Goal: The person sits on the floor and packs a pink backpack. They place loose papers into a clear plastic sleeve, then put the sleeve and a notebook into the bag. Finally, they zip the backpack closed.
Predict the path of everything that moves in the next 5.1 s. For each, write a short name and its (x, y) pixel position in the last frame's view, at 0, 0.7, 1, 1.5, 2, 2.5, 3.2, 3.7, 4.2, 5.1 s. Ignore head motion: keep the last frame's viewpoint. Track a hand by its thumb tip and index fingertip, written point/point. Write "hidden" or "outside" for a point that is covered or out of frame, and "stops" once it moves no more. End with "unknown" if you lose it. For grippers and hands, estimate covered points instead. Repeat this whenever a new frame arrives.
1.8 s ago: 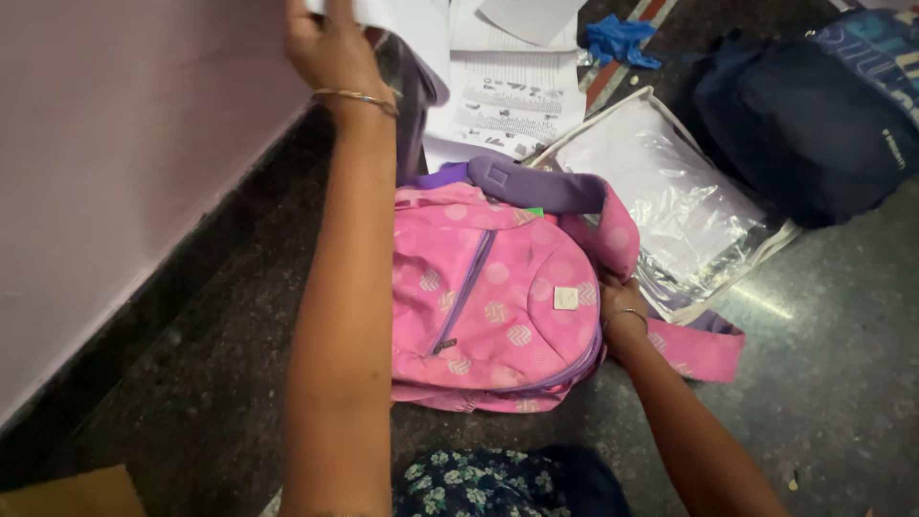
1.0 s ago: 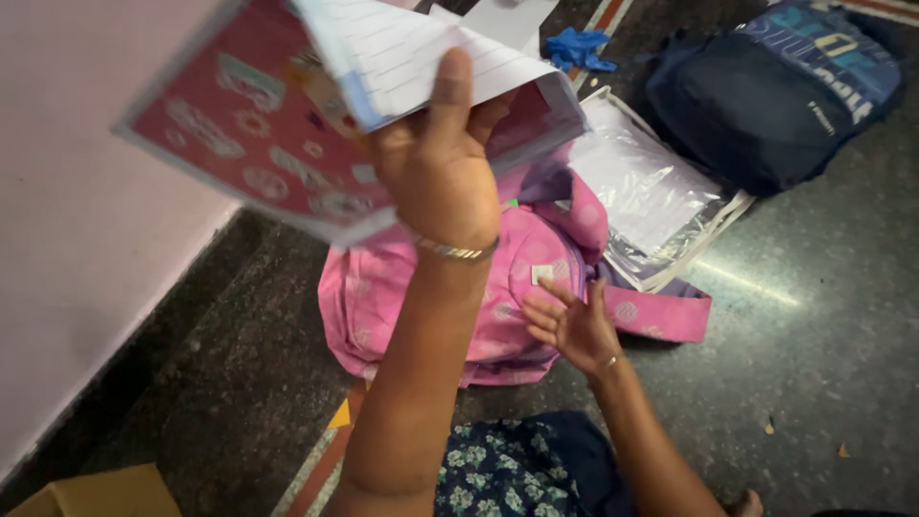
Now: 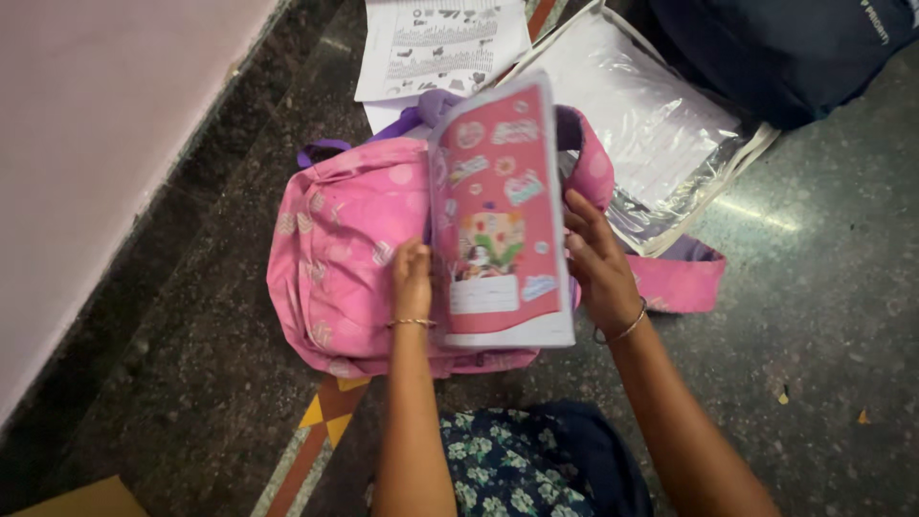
pink patterned backpack: (381, 251) (381, 251) (381, 251) (381, 251) (381, 251) (381, 251) (381, 251) (414, 260) (459, 269) (398, 359)
pink-covered notebook: (500, 223) (448, 253) (456, 254) (532, 253) (522, 250) (423, 274) (510, 241) (578, 249) (645, 262) (642, 348)
left hand: (423, 250)/(420, 241) (407, 295)/(438, 268) (406, 290)/(420, 260) (482, 275)/(445, 253) (441, 264)/(454, 246) (440, 312)/(448, 296) (445, 265)/(447, 251) (486, 272)/(460, 237) (578, 312)/(530, 262) (330, 456)/(325, 417)
right hand: (574, 241)/(573, 202) (424, 360)/(436, 279) (445, 317)/(448, 261) (624, 280)/(609, 267) (622, 295)/(622, 281) (424, 426)/(394, 408) (604, 304)/(578, 301) (622, 303)/(623, 284) (671, 329)/(669, 316) (730, 410)/(715, 386)

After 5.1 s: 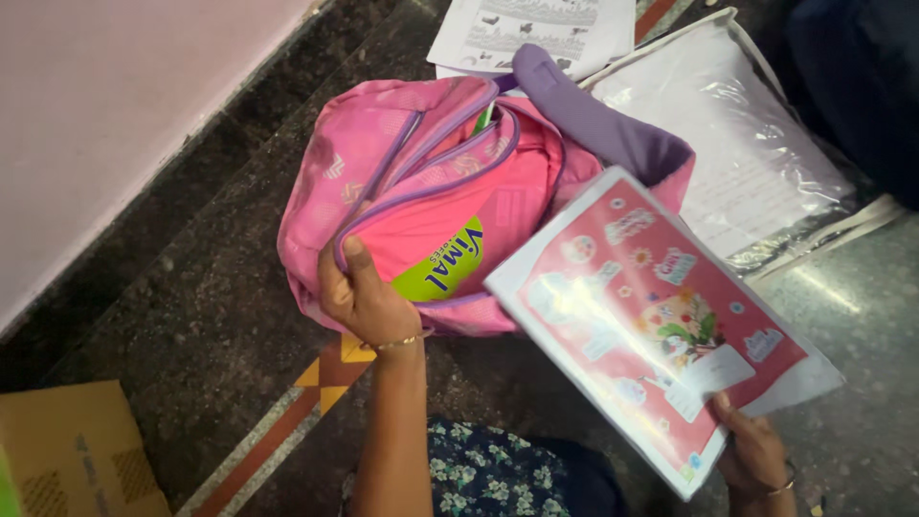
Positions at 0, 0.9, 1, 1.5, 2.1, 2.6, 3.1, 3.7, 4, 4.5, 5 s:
pink patterned backpack: (424, 201) (347, 196) (349, 199) (386, 206) (353, 212) (372, 212) (358, 201) (338, 179) (357, 192) (357, 178) (359, 188)
pink-covered notebook: (653, 323) (423, 285) (425, 291) hidden hidden hidden hidden hidden hidden hidden hidden
clear plastic sleeve with papers: (732, 151) (732, 151) (732, 151) (732, 151) (732, 151) (732, 151) (708, 171) (738, 154) stops
stack of printed text pages: hidden hidden hidden hidden hidden hidden hidden hidden outside (633, 94) (628, 90)
illustrated worksheet: (534, 32) (534, 32) (534, 32) (534, 32) (534, 32) (534, 32) (534, 32) (533, 0) (545, 2) (582, 129) (581, 183)
left hand: (351, 237)/(355, 218) (317, 267)/(323, 236) (326, 252)/(333, 230) (413, 234)/(407, 212) (372, 253)/(360, 236) (538, 227)/(525, 199) (490, 216)/(469, 186) (496, 225)/(477, 248) (513, 229)/(509, 246) (535, 215)/(536, 207) (624, 280)/(617, 269)
right hand: (722, 399)/(715, 378) (439, 235)/(432, 228) (431, 229)/(428, 224) (527, 281)/(545, 252) (426, 291)/(423, 285) (575, 252)/(569, 251) (610, 176)/(602, 144) (614, 57)/(634, 58) (631, 11)/(640, 5) (681, 251)/(686, 241) (686, 70)/(678, 73)

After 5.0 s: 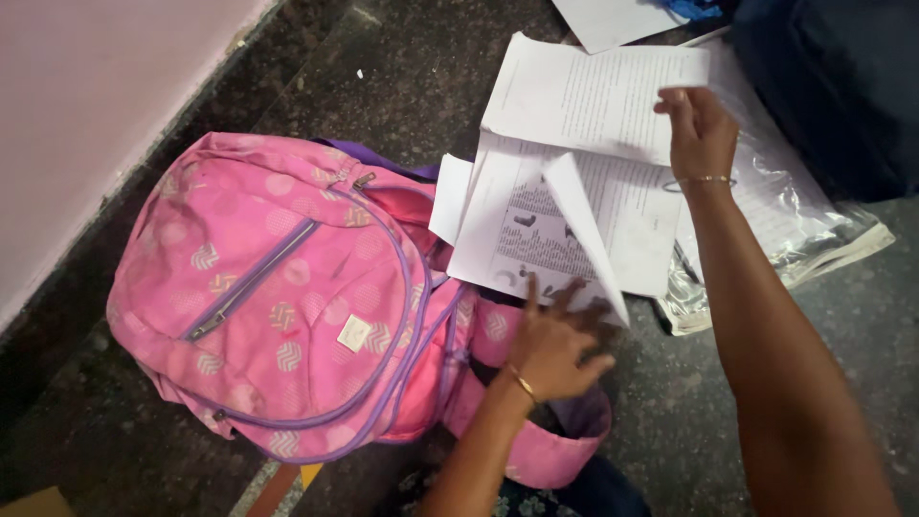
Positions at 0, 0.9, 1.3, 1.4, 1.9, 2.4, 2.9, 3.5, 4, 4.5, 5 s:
pink patterned backpack: (280, 294) (280, 294) (280, 294) (280, 294) (280, 294) (280, 294) (296, 305) (287, 317) (229, 332) (247, 335) (252, 325)
stack of printed text pages: (596, 136) (658, 138) (702, 139) (612, 194) (567, 289) (697, 242) (695, 285) (568, 357) (446, 342) (363, 310) (360, 315)
illustrated worksheet: (553, 237) (526, 224) (510, 232) (485, 216) (491, 190) (518, 232) (510, 102) stops
folded white handwritten paper: (451, 198) (451, 198) (451, 198) (451, 198) (451, 198) (444, 238) (530, 224) stops
left hand: (607, 363)/(600, 345) (606, 365)/(607, 333) (513, 303)/(530, 259) (456, 295)/(507, 253) (515, 317)/(502, 283) (470, 279)/(424, 252) (460, 296)/(436, 266) (301, 349)/(275, 347) (233, 430)/(199, 429) (221, 451)/(186, 456) (222, 464)/(187, 475)

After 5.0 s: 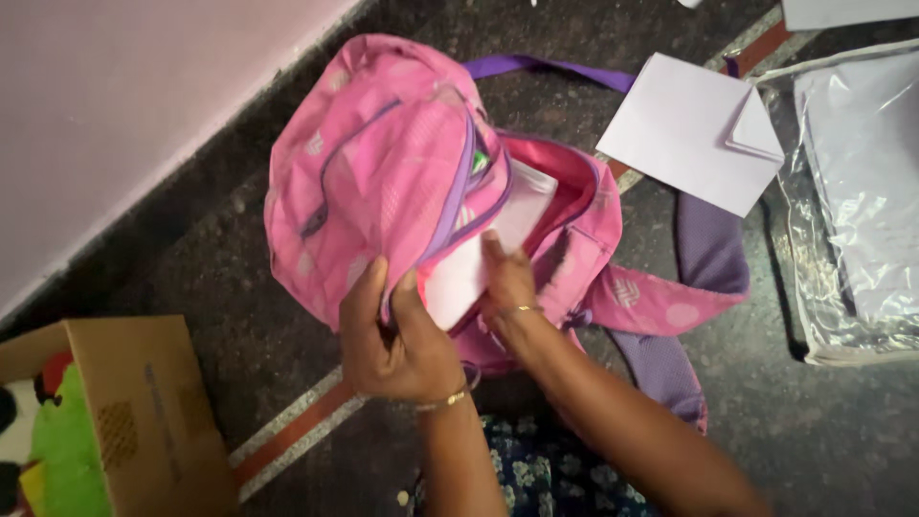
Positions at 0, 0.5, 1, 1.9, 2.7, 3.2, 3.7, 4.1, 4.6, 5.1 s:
pink patterned backpack: (424, 194) (470, 198) (451, 212) stops
folded white handwritten paper: (692, 134) (692, 134) (692, 134) (767, 198) (757, 217) (758, 198) (740, 206) (730, 202) (769, 200) (819, 174)
left hand: (401, 268)/(378, 264) (641, 264)/(643, 247) (714, 319)/(710, 291) (668, 252)/(666, 233) (702, 261)/(696, 245) (690, 255)/(687, 234) (665, 250)/(672, 230) (657, 247)/(667, 229) (672, 242)/(637, 219) (760, 269)/(743, 247)
right hand: (488, 235)/(487, 229) (658, 289)/(640, 274) (831, 335)/(849, 335) (807, 260)/(811, 242) (748, 269)/(788, 233) (741, 281)/(794, 236) (744, 277)/(788, 235) (737, 270)/(762, 232) (830, 248)/(830, 250) (779, 281)/(804, 287)

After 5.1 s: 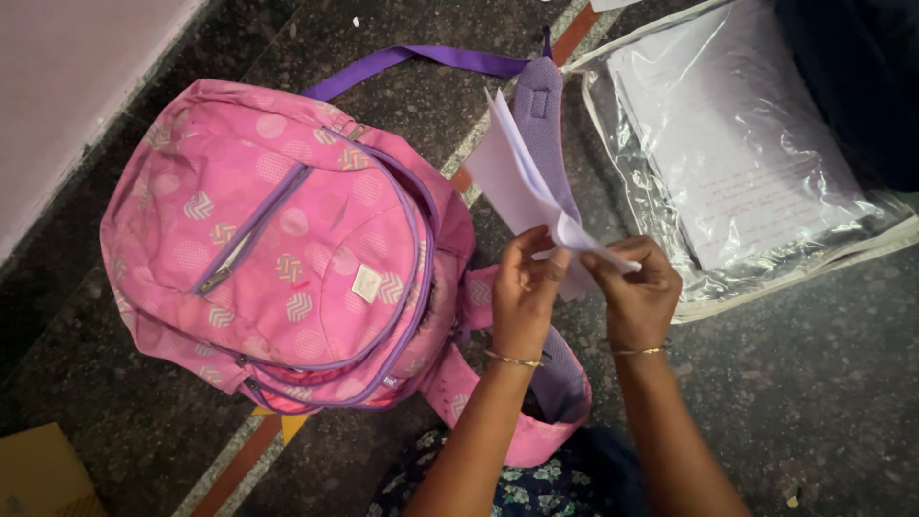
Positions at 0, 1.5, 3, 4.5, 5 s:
clear plastic sleeve with papers: (735, 155) (735, 155) (813, 174) (753, 225) (725, 207)
folded white handwritten paper: (538, 201) (700, 345) (901, 417) (735, 232) (710, 203)
left hand: (563, 256)/(549, 234) (527, 293)/(507, 266) (834, 248)/(824, 244) (733, 351)/(732, 341) (695, 332)/(692, 315)
right hand: (587, 258)/(606, 260) (739, 371)/(780, 318) (904, 469)/(901, 457) (693, 318)/(680, 308) (674, 258)/(648, 270)

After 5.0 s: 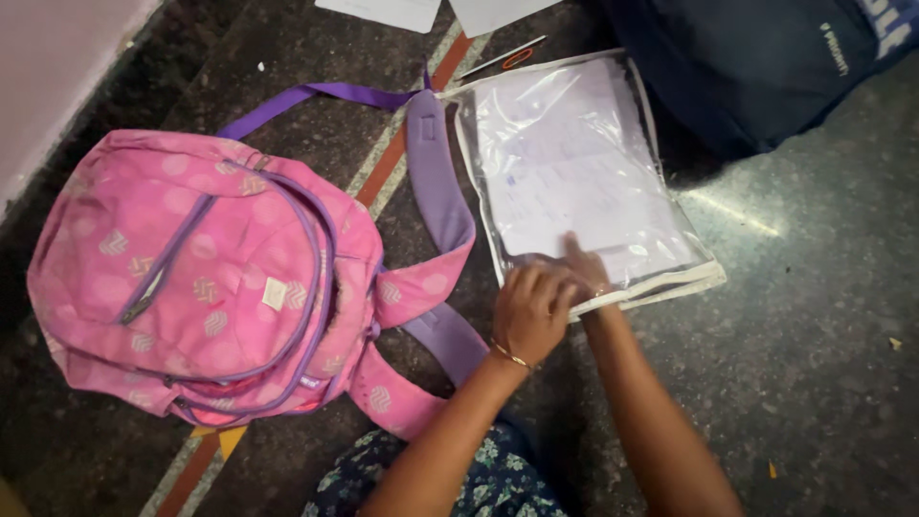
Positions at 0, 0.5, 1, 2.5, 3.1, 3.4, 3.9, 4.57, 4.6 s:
pink patterned backpack: (204, 277) (204, 277) (208, 286) (232, 236) stops
clear plastic sleeve with papers: (574, 180) (583, 227) (583, 227) (583, 227) (583, 227) (583, 227) (608, 268) (656, 270) (656, 270)
folded white handwritten paper: (567, 180) (573, 209) (573, 209) (573, 209) (573, 209) (573, 209) (602, 247) (658, 258) (658, 258)
navy blue backpack: (754, 65) (754, 65) (754, 65) (769, 100) outside outside hidden hidden hidden
left hand: (569, 289)/(564, 275) (290, 315)/(258, 301) (184, 416)/(152, 454) (702, 113)/(630, 111) outside/(898, 413) (897, 489)/(883, 484) (518, 216)/(491, 191) (534, 223)/(537, 213) (529, 223)/(533, 216)
right hand: (572, 238)/(555, 253) (509, 389)/(528, 352) (378, 268)/(393, 252) (823, 196)/(806, 201) outside outside (684, 312)/(684, 305) (480, 76)/(500, 48) (465, 80)/(484, 49)

